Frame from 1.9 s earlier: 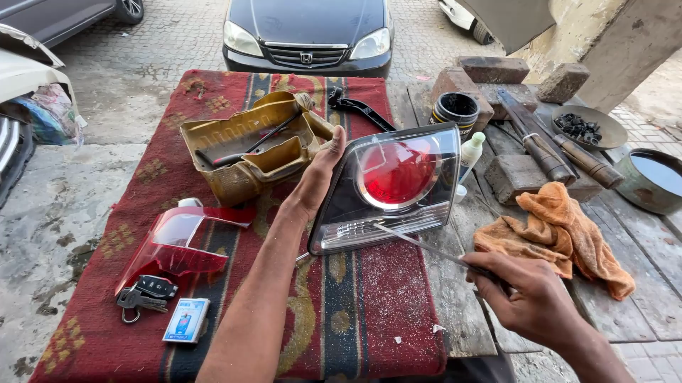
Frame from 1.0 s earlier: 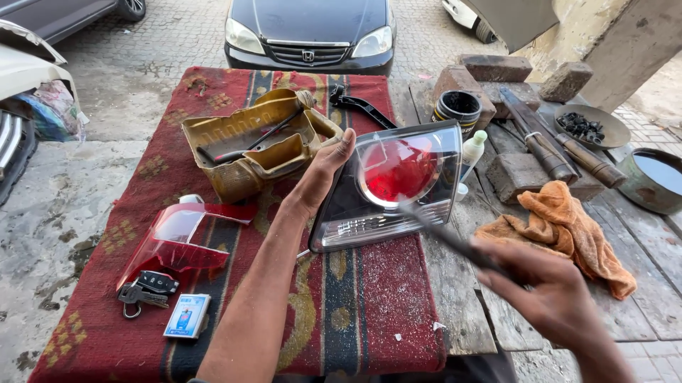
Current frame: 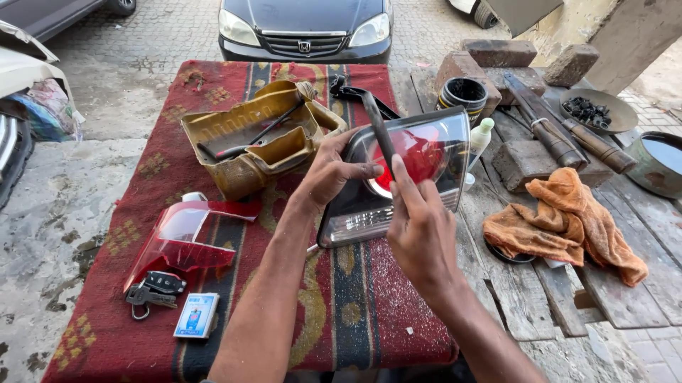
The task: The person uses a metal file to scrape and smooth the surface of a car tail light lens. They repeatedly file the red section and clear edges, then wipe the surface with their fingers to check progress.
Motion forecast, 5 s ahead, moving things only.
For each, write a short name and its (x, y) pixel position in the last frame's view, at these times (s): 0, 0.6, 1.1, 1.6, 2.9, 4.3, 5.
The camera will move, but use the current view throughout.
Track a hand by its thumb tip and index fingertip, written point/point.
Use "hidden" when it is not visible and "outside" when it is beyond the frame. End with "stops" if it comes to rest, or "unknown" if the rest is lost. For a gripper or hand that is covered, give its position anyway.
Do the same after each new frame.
flat metal file: (388, 149) (393, 156) (389, 146) (392, 152) (399, 138) (387, 157) (392, 144)
right hand: (396, 193)/(395, 164) (403, 200)/(400, 170) (399, 189)/(395, 160) (403, 194)/(399, 165) (407, 172)/(403, 145) (395, 199)/(391, 169) (400, 181)/(398, 152)

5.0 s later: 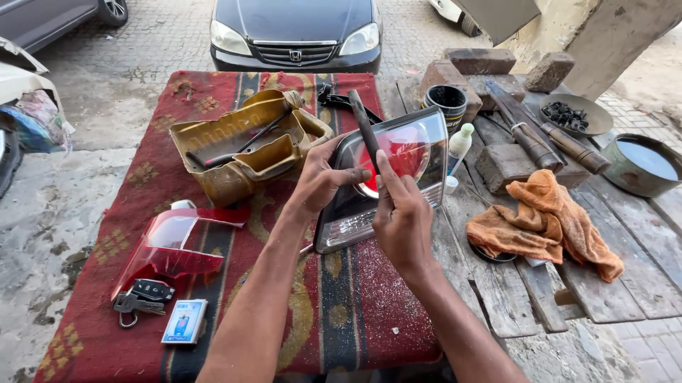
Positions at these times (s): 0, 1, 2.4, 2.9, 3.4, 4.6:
flat metal file: (374, 149) (384, 152) (377, 158) (377, 158) (386, 156) (372, 163)
right hand: (382, 185)/(380, 157) (398, 192)/(387, 159) (390, 204)/(380, 170) (391, 205)/(381, 172) (401, 197)/(388, 162) (370, 190)/(374, 155)

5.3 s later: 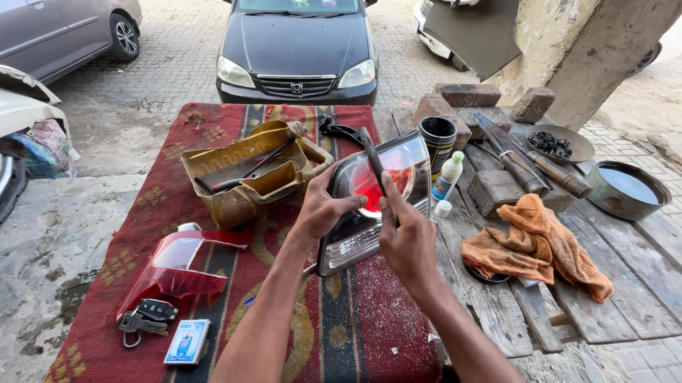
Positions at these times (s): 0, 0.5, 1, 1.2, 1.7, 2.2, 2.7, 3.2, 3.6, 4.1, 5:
flat metal file: (382, 183) (381, 183) (376, 181) (368, 192) (360, 195) (360, 191) (375, 191) (376, 185) (378, 193) (382, 201) (380, 179)
left hand: (377, 199)/(364, 159) (379, 200)/(366, 159) (376, 206)/(365, 159) (369, 205)/(359, 159) (364, 208)/(359, 169) (362, 207)/(359, 170) (370, 206)/(362, 158) (369, 206)/(360, 159) (370, 206)/(361, 158) (367, 209)/(359, 164) (374, 209)/(367, 160)
right hand: (384, 205)/(383, 176) (385, 206)/(381, 179) (385, 208)/(380, 181) (376, 219)/(369, 191) (369, 224)/(362, 196) (369, 224)/(362, 193) (375, 222)/(367, 191) (382, 215)/(375, 183) (385, 222)/(377, 190) (388, 231)/(383, 200) (393, 206)/(383, 179)

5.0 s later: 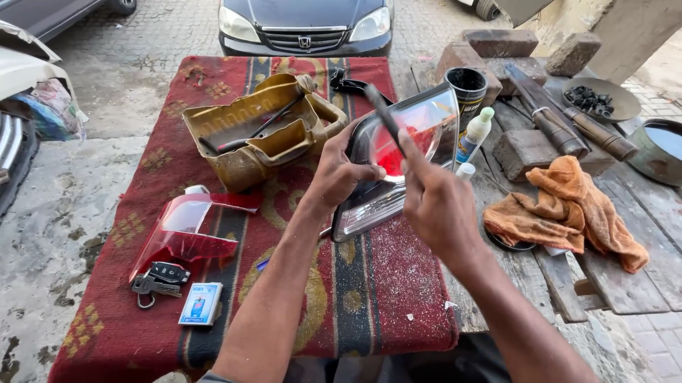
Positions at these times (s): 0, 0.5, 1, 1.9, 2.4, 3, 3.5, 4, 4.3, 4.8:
car tail light with clear and red lens: (395, 163) (397, 164) (397, 160) (390, 160) (388, 158) (382, 170) (382, 169) (377, 168) (381, 170) (383, 174)
flat metal file: (399, 138) (400, 142) (431, 141) (400, 155) (376, 147) (376, 149) (388, 151) (383, 156) (383, 157) (381, 163)
left hand: (390, 172)/(383, 117) (394, 176)/(390, 124) (398, 175)/(392, 118) (351, 117)/(375, 99) (349, 119)/(366, 103) (342, 106)/(364, 128) (354, 109)/(363, 125) (368, 85)/(376, 118) (374, 103)/(380, 124) (361, 108)/(369, 130)
right hand: (412, 169)/(402, 138) (414, 173)/(403, 143) (433, 173)/(439, 139) (399, 185)/(409, 152) (382, 185)/(382, 154) (378, 181)/(380, 150) (397, 182)/(394, 152) (397, 183)/(390, 157) (397, 185)/(391, 158) (394, 194)/(387, 163)

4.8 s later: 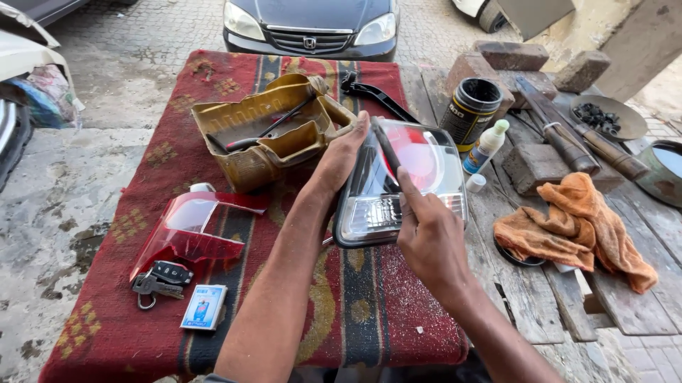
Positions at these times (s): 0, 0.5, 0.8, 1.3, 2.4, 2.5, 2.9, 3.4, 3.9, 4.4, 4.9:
flat metal file: (399, 170) (399, 169) (400, 164) (400, 169) (398, 162) (400, 173) (400, 167) (433, 154) (414, 163) stops
left hand: (384, 113)/(389, 136) (385, 106)/(386, 122) (390, 114)/(391, 130) (388, 115)/(392, 132) (384, 121)/(391, 138) (382, 115)/(391, 137) (385, 118)/(393, 138) (389, 114)/(402, 136) (396, 144)/(388, 130) (398, 155)/(388, 130) (395, 156)/(388, 131)
right hand: (410, 202)/(404, 171) (412, 200)/(405, 171) (412, 195)/(404, 168) (412, 201)/(404, 171) (407, 189)/(400, 161) (410, 206)/(401, 175) (411, 196)/(404, 166) (435, 167)/(431, 138) (423, 190)/(416, 165) (430, 189)/(424, 165) (427, 194)/(422, 167)

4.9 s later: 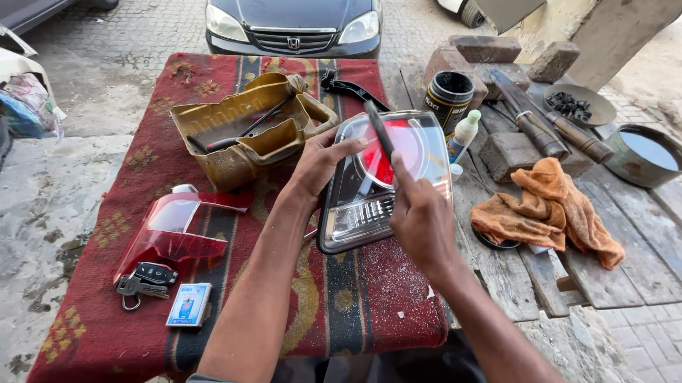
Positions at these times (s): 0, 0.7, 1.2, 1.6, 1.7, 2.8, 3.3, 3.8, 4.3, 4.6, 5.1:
car tail light with clear and red lens: (387, 179) (389, 167) (388, 167) (389, 167) (392, 166) stops
flat metal file: (392, 155) (418, 267) stops
left hand: (368, 150)/(361, 127) (364, 130)/(374, 132) (309, 112)/(355, 122) (301, 110)/(373, 123) (297, 111)/(368, 123) (324, 115)/(369, 127) (379, 155)/(377, 125) (364, 131)/(374, 128) (373, 124)/(379, 113) (371, 125)/(377, 113) (367, 127)/(372, 114)
right hand: (401, 185)/(396, 159) (419, 281)/(430, 267) (321, 179)/(314, 142) (367, 150)/(377, 113) (331, 197)/(326, 163) (424, 154)/(424, 136) (424, 158)/(425, 141) (353, 207)/(362, 164) (406, 163)/(415, 137) (386, 178)/(390, 151) (402, 168)/(410, 142)

